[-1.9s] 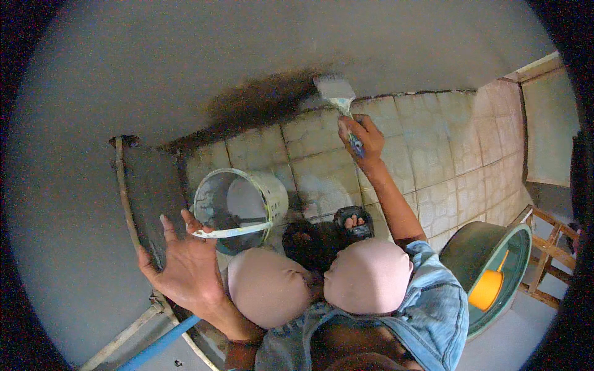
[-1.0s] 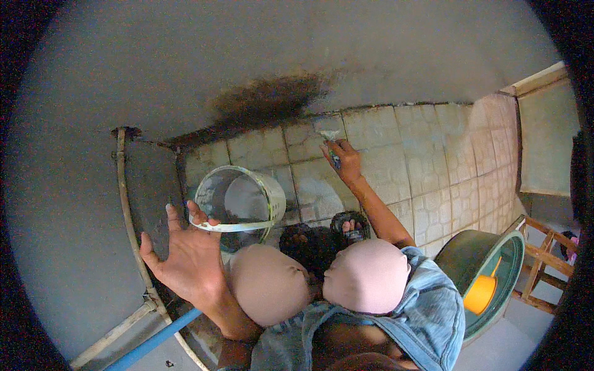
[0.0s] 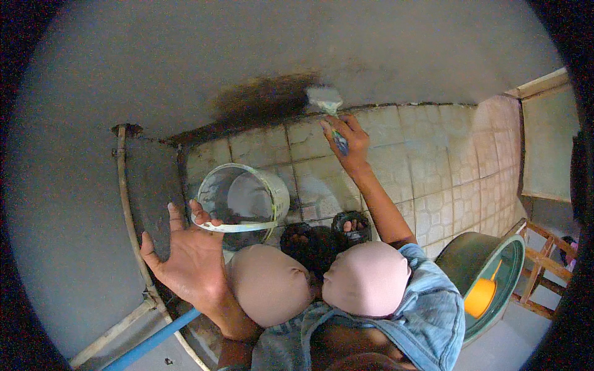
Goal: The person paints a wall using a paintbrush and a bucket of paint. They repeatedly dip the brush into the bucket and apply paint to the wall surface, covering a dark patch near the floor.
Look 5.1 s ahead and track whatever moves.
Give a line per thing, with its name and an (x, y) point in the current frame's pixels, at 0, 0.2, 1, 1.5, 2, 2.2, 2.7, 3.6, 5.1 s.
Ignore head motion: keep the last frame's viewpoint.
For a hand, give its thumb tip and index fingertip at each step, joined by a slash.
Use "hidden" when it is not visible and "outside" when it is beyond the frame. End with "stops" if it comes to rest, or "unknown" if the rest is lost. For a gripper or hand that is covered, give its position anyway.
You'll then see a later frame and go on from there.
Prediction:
wide paintbrush: (330, 112) (330, 115) (326, 114) (320, 114) (323, 133) (324, 107) (317, 127) (280, 181) (311, 145)
small paint bucket with white handle: (243, 203) (243, 201) (242, 198) (239, 201) (240, 199) (239, 200) (239, 202) (255, 186) (283, 211)
left hand: (142, 234)/(172, 201) (144, 232)/(174, 202) (146, 227)/(176, 198) (143, 231)/(175, 199) (144, 230)/(174, 200) (146, 229)/(175, 199) (146, 230)/(176, 197) (192, 183)/(227, 156) (165, 194)/(229, 153)
right hand: (325, 129)/(329, 120) (325, 141)/(328, 132) (322, 140)/(324, 131) (317, 128)/(317, 120) (322, 145)/(322, 138) (321, 120)/(322, 110) (315, 146)/(316, 138) (291, 189)/(277, 184) (324, 138)/(323, 128)

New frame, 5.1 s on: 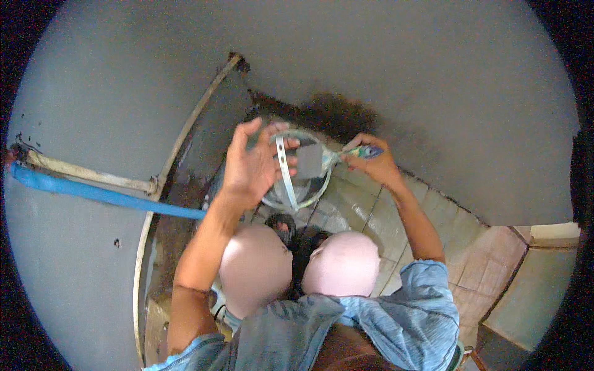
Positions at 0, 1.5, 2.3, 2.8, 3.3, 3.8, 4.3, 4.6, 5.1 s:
wide paintbrush: (334, 158) (354, 148) (369, 160) (365, 151) (360, 146) (368, 146) (368, 152) (374, 146) (371, 149)
small paint bucket with white handle: (296, 171) (275, 152) (280, 154) (281, 154) (279, 158) stops
left hand: (252, 121)/(289, 128) (223, 132)/(252, 130) (211, 139)/(241, 137) (210, 142)/(239, 138) (207, 145)/(235, 141) (205, 147)/(233, 143) (208, 144)/(240, 141) stops
right hand: (344, 159)/(348, 153) (375, 159)/(369, 150) (365, 169)/(371, 168) (360, 163)/(362, 153) (354, 156)/(356, 144) (362, 162)/(364, 148) (364, 168)/(364, 152) (370, 161)/(371, 147) (369, 167)/(368, 151)

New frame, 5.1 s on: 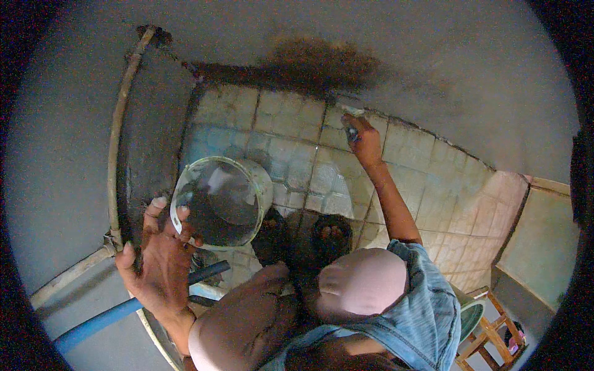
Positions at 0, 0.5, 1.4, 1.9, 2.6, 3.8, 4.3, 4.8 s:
wide paintbrush: (351, 114) (334, 114) (320, 107) (355, 103) (325, 108) (309, 110) (251, 216) (239, 186)
small paint bucket with white handle: (223, 200) (229, 193) (233, 194) (231, 192) (226, 199) (248, 205) (273, 234) (295, 230)
left hand: (117, 243)/(161, 197) (125, 238)/(168, 192) (134, 241)/(177, 194) (140, 240)/(181, 194) (143, 254)/(181, 199) (154, 256)/(192, 205) (145, 270)/(190, 209) (127, 242)/(196, 189)
right hand: (351, 138)/(347, 118) (336, 138)/(326, 117) (323, 122)/(311, 105) (357, 132)/(350, 116) (336, 127)/(322, 111) (315, 117)/(319, 105) (260, 221)/(254, 213) (257, 210)/(254, 202)

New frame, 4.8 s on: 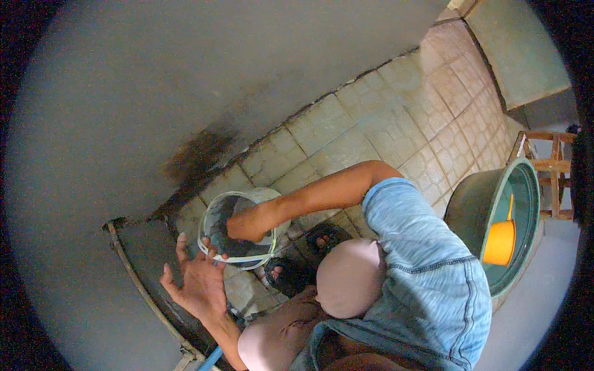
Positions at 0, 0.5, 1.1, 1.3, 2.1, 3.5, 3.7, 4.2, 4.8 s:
wide paintbrush: (228, 232) (255, 207) (258, 217) (272, 201) (182, 205) (206, 183) (191, 192) (186, 190) (204, 182)
small paint bucket with white handle: (241, 226) (215, 242) (217, 236) (217, 235) (214, 261) (218, 253) (216, 251) (221, 254) (213, 256)
left hand: (161, 268)/(181, 234) (159, 283)/(175, 252) (161, 277)/(177, 243) (163, 279)/(181, 247) (192, 332)/(196, 295) (196, 341)/(202, 301) (191, 340)/(199, 299) (196, 344)/(199, 302) (199, 346)/(201, 299)
right hand: (249, 238)/(245, 235) (263, 196)/(260, 196) (296, 215)/(278, 223) (312, 195)/(292, 202) (199, 216)/(194, 213) (213, 197)/(210, 187) (209, 208)/(201, 203) (206, 202)/(197, 200) (226, 195)/(220, 190)

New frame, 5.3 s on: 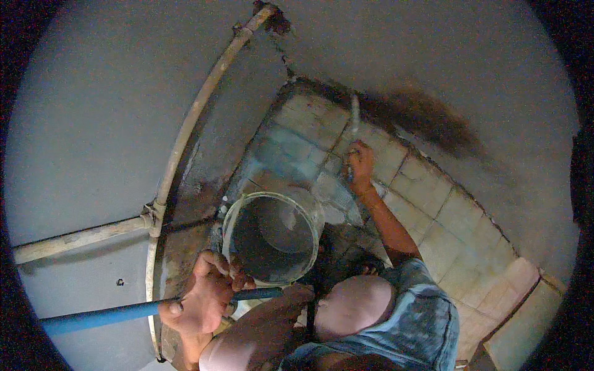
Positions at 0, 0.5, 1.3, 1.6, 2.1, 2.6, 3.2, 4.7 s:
wide paintbrush: (355, 127) (357, 124) (354, 115) (344, 125) (294, 89) (306, 102) (324, 114) (385, 152)
small paint bucket with white handle: (273, 236) (269, 234) (274, 229) (273, 230) (274, 234) (284, 220) (292, 231) (293, 231)
left hand: (167, 316)/(214, 252) (163, 315)/(209, 251) (161, 309)/(208, 248) (154, 310)/(202, 248) (157, 314)/(202, 259) (151, 310)/(198, 250) (151, 310)/(207, 247) (148, 307)/(199, 249)
right hand: (346, 151)/(347, 141) (346, 152)/(346, 142) (343, 145)/(348, 130) (335, 152)/(337, 140) (298, 118)/(292, 108) (302, 139)/(300, 124) (320, 154)/(320, 139) (358, 176)/(363, 167)

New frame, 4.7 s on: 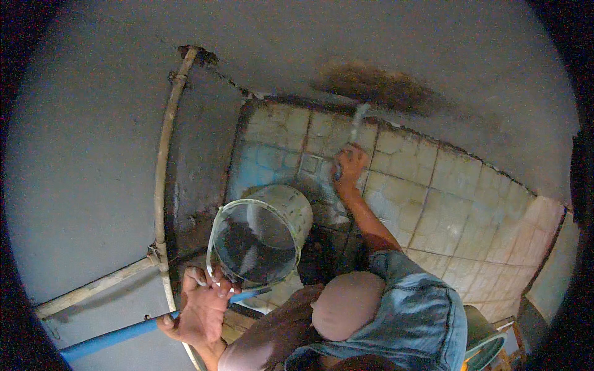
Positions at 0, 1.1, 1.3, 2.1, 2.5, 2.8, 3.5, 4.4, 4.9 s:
wide paintbrush: (355, 134) (290, 104) (340, 120) (373, 140) (301, 120) (399, 155) (346, 134) (311, 235) (286, 208)
small paint bucket with white handle: (261, 237) (265, 233) (263, 235) (261, 237) (263, 241) (263, 241) (264, 239) (240, 262) (270, 256)
left hand: (157, 320)/(186, 268) (158, 321)/(190, 264) (162, 314)/(197, 273) (155, 311)/(186, 260) (152, 302)/(187, 254) (156, 304)/(188, 262) (152, 296)/(187, 252) (199, 290)/(218, 260) (223, 266)/(243, 245)
right hand: (335, 164)/(337, 154) (292, 135)/(284, 127) (330, 157)/(326, 144) (351, 166)/(355, 156) (301, 157)/(297, 145) (372, 172)/(376, 169) (337, 163)/(336, 157) (335, 248)/(332, 248) (302, 224)/(287, 220)

